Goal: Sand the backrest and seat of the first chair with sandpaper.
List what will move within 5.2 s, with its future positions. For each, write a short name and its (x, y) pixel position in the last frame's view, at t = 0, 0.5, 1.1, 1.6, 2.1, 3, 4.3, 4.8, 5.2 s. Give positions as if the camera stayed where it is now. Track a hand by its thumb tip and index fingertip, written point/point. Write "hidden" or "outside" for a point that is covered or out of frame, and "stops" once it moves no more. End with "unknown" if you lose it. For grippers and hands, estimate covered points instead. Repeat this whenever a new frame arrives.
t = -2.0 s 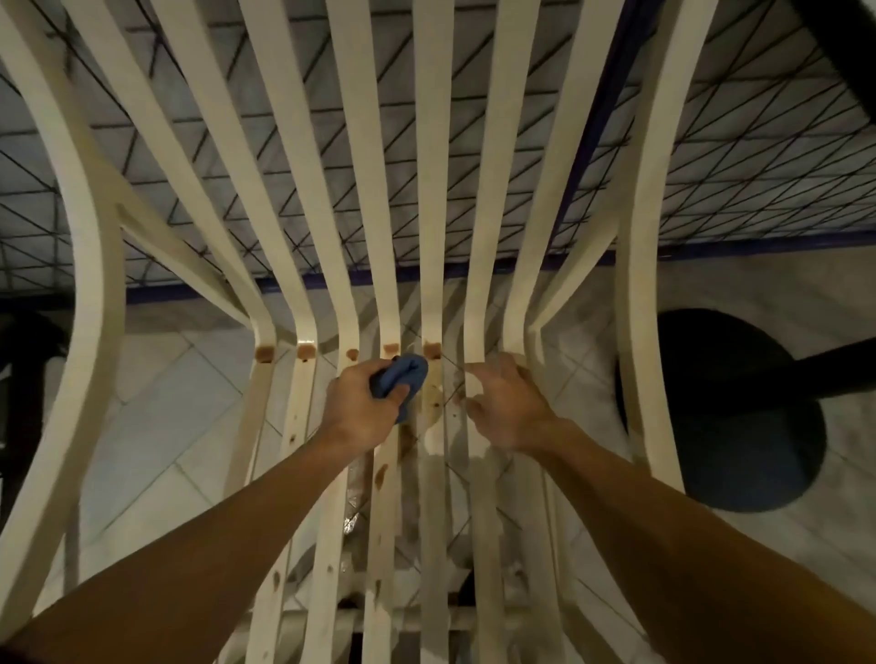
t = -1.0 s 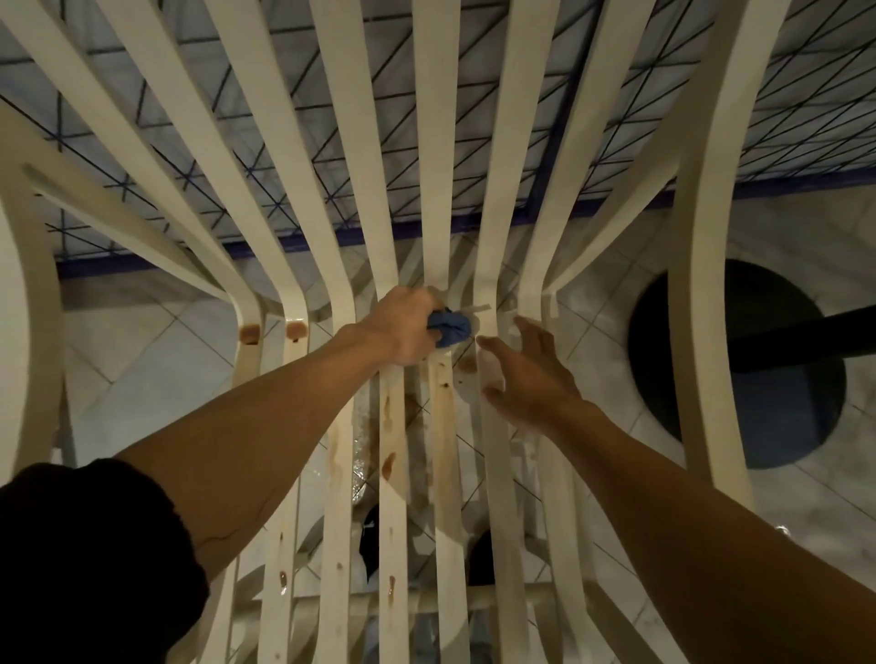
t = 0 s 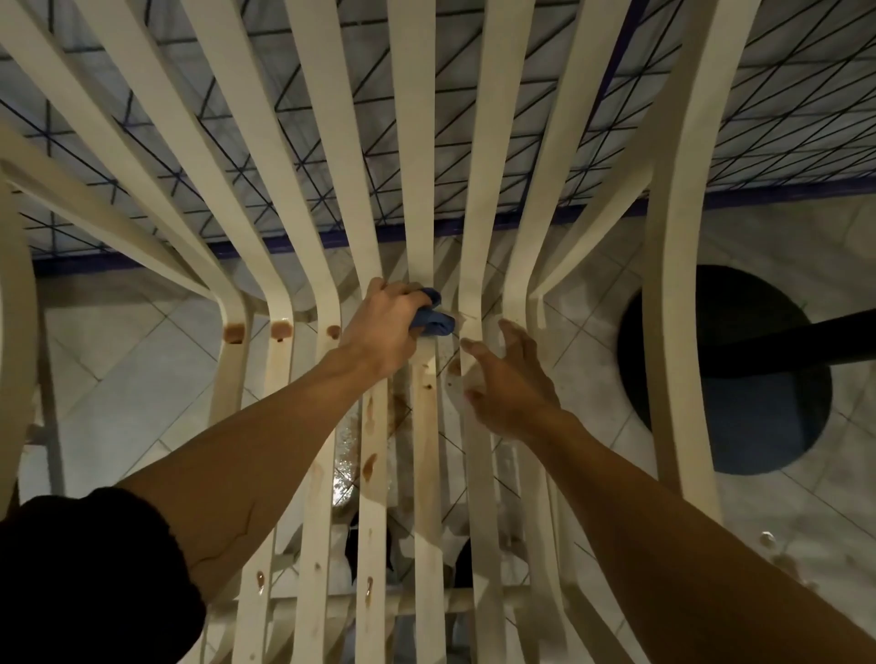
blue cloth: (433, 319) (440, 310) (437, 316) (441, 326) (432, 325) (431, 346) (431, 377) stops
left hand: (417, 323)/(428, 300) (421, 306)/(427, 288) (420, 314)/(429, 302) (425, 328)/(433, 316) (420, 328)/(423, 314) (425, 352)/(433, 332) (418, 383)/(428, 368) (426, 389)/(431, 370) (421, 381)/(430, 363)

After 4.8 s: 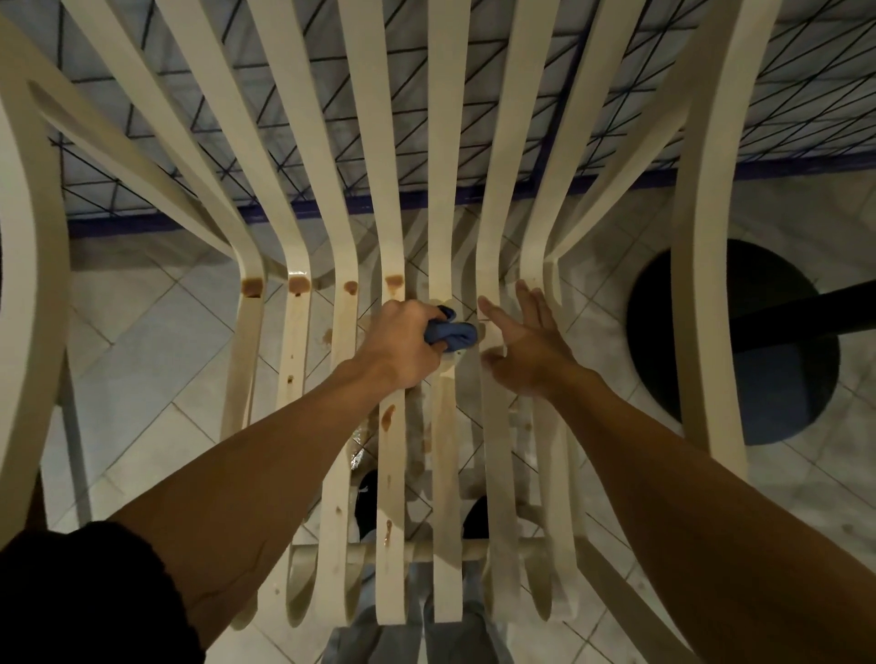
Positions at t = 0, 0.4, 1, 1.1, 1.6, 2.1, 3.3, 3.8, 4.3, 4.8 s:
blue cloth: (450, 333) (452, 329) (457, 366) (458, 357) (457, 368) (449, 383) (450, 400) (446, 404) (444, 398) (446, 412)
left hand: (443, 342)/(447, 325) (437, 335)/(446, 318) (438, 365)/(458, 358) (438, 354)/(453, 349) (442, 366)/(457, 359) (437, 384)/(451, 371) (443, 403)/(455, 398) (437, 406)/(444, 397) (435, 401)/(446, 390) (433, 415)/(446, 403)
right hand: (490, 348)/(487, 290) (489, 349)/(486, 289) (489, 349)/(486, 290) (489, 349)/(486, 290) (490, 353)/(487, 290) (492, 351)/(489, 290) (495, 351)/(489, 290) (496, 353)/(488, 291) (496, 355)/(488, 293) (488, 418)/(496, 366)

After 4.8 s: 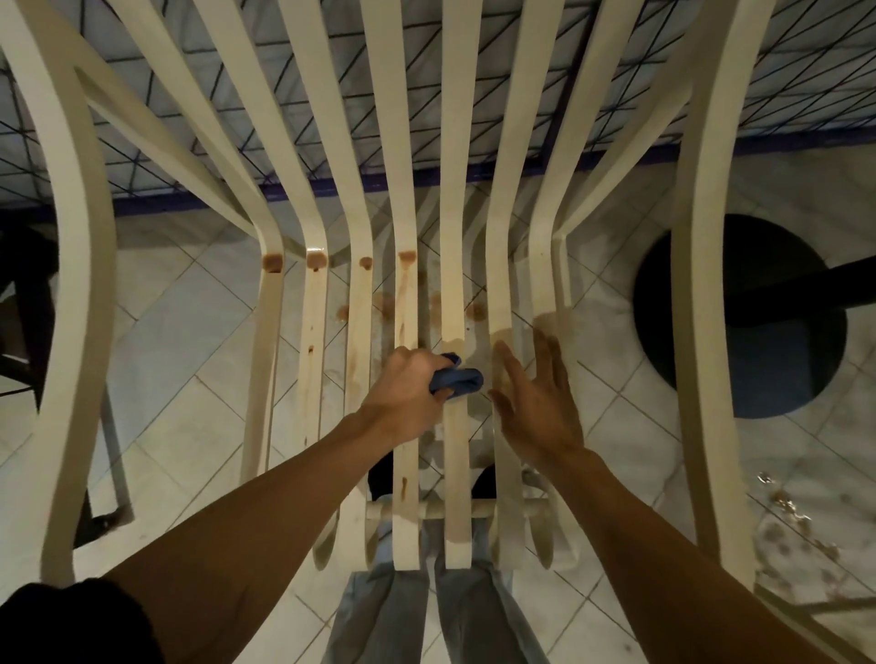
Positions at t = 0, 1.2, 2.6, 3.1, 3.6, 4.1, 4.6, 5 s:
blue cloth: (456, 379) (459, 404) (461, 432) (460, 453) (461, 475) (469, 489) (471, 465) (488, 557)
left hand: (444, 381)/(456, 371) (441, 408)/(455, 400) (448, 433)/(455, 424) (446, 456)/(455, 446) (451, 477)/(452, 473) (457, 484)/(463, 477) (453, 470)/(465, 451) (480, 559)/(500, 538)

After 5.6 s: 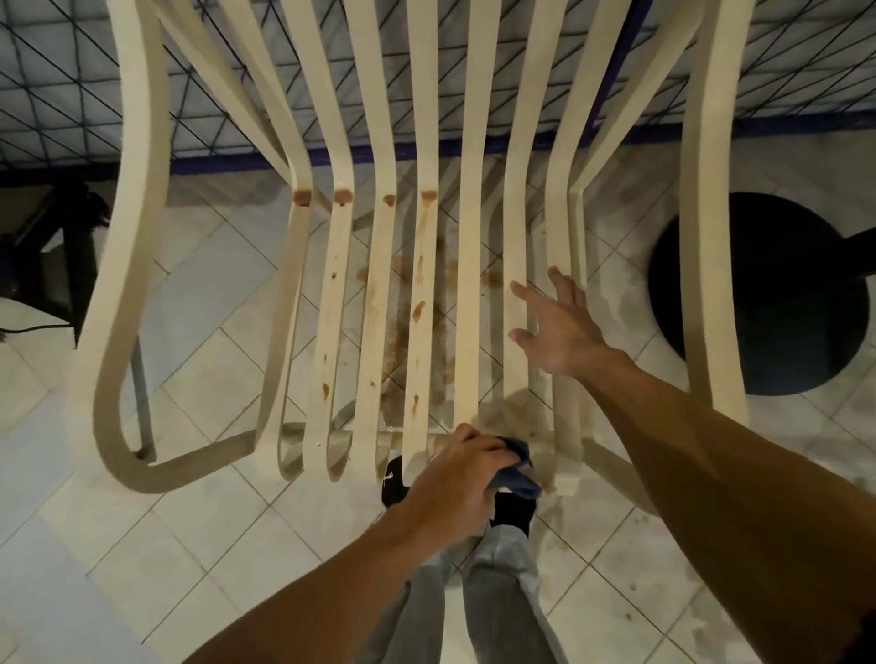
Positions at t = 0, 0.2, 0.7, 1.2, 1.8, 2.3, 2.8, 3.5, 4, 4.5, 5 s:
blue cloth: (513, 472) (491, 461) (389, 330) (372, 181) (421, 172) (433, 191) (439, 188) (437, 194) (441, 189) (438, 190) (432, 186)
left hand: (497, 478)/(524, 459) (478, 460)/(499, 439) (381, 310)/(397, 305) (377, 188)/(374, 176) (403, 181)/(418, 167) (410, 193)/(422, 193) (417, 198)/(432, 180) (415, 205)/(438, 192) (413, 194)/(436, 184) (411, 197)/(437, 191) (410, 189)/(430, 180)
right hand: (516, 326)/(518, 276) (519, 324)/(513, 289) (491, 276)/(476, 270) (456, 236)/(466, 203) (456, 251)/(462, 194) stops

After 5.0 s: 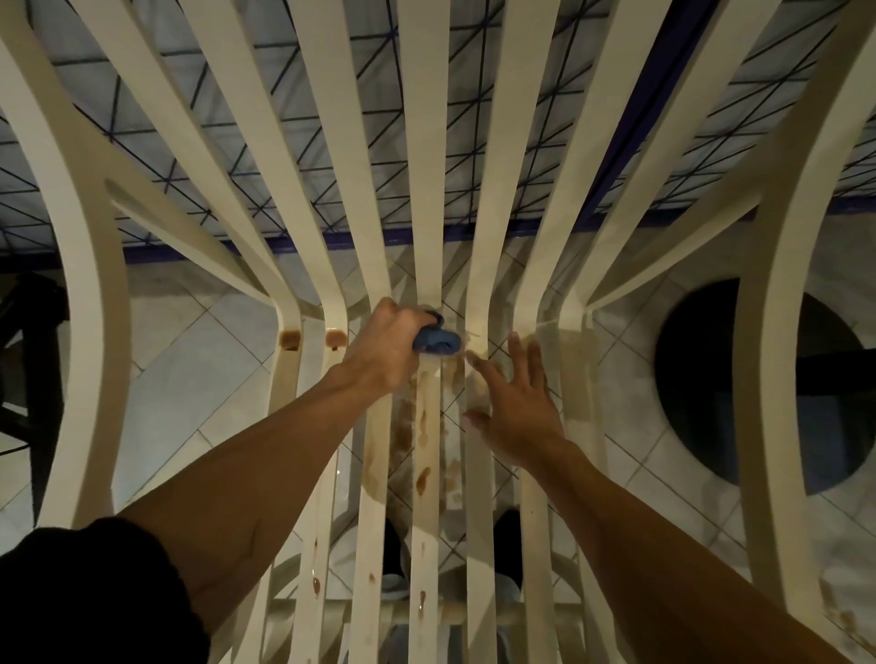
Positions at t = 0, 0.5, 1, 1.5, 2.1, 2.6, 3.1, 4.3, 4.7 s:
blue cloth: (437, 338) (430, 362) (431, 374) (431, 384) (430, 373) (432, 393) (436, 360) (430, 447) (430, 443)
left hand: (413, 345)/(434, 330) (413, 361)/(422, 351) (409, 376)/(427, 361) (409, 383)/(424, 373) (402, 373)/(422, 360) (409, 389)/(428, 380) (404, 362)/(421, 358) (407, 446)/(424, 445) (414, 443)/(429, 438)

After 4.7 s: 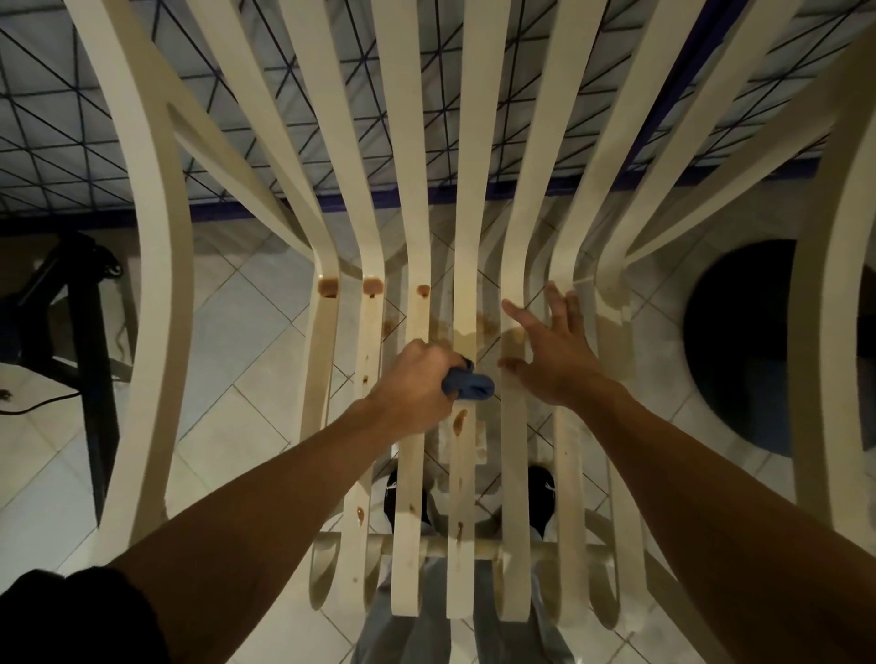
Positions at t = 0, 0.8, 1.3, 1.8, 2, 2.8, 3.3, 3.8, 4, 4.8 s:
blue cloth: (467, 383) (462, 411) (462, 435) (466, 376) (464, 446) (467, 472) (474, 410) (470, 424) (470, 480) (465, 461)
left hand: (452, 383)/(466, 379) (447, 412)/(461, 410) (457, 444)/(468, 435) (452, 377)/(469, 370) (454, 448)/(467, 451) (452, 467)/(465, 476) (455, 415)/(467, 416) (455, 422)/(469, 425) (465, 480)/(474, 487) (454, 462)/(460, 455)
right hand: (503, 358)/(511, 292) (500, 357)/(509, 292) (503, 357)/(512, 293) (502, 357)/(510, 293) (502, 358)/(511, 293) (502, 358)/(511, 294) (502, 357)/(511, 293) (502, 356)/(511, 293) (505, 357)/(512, 295) (505, 486)/(511, 415)

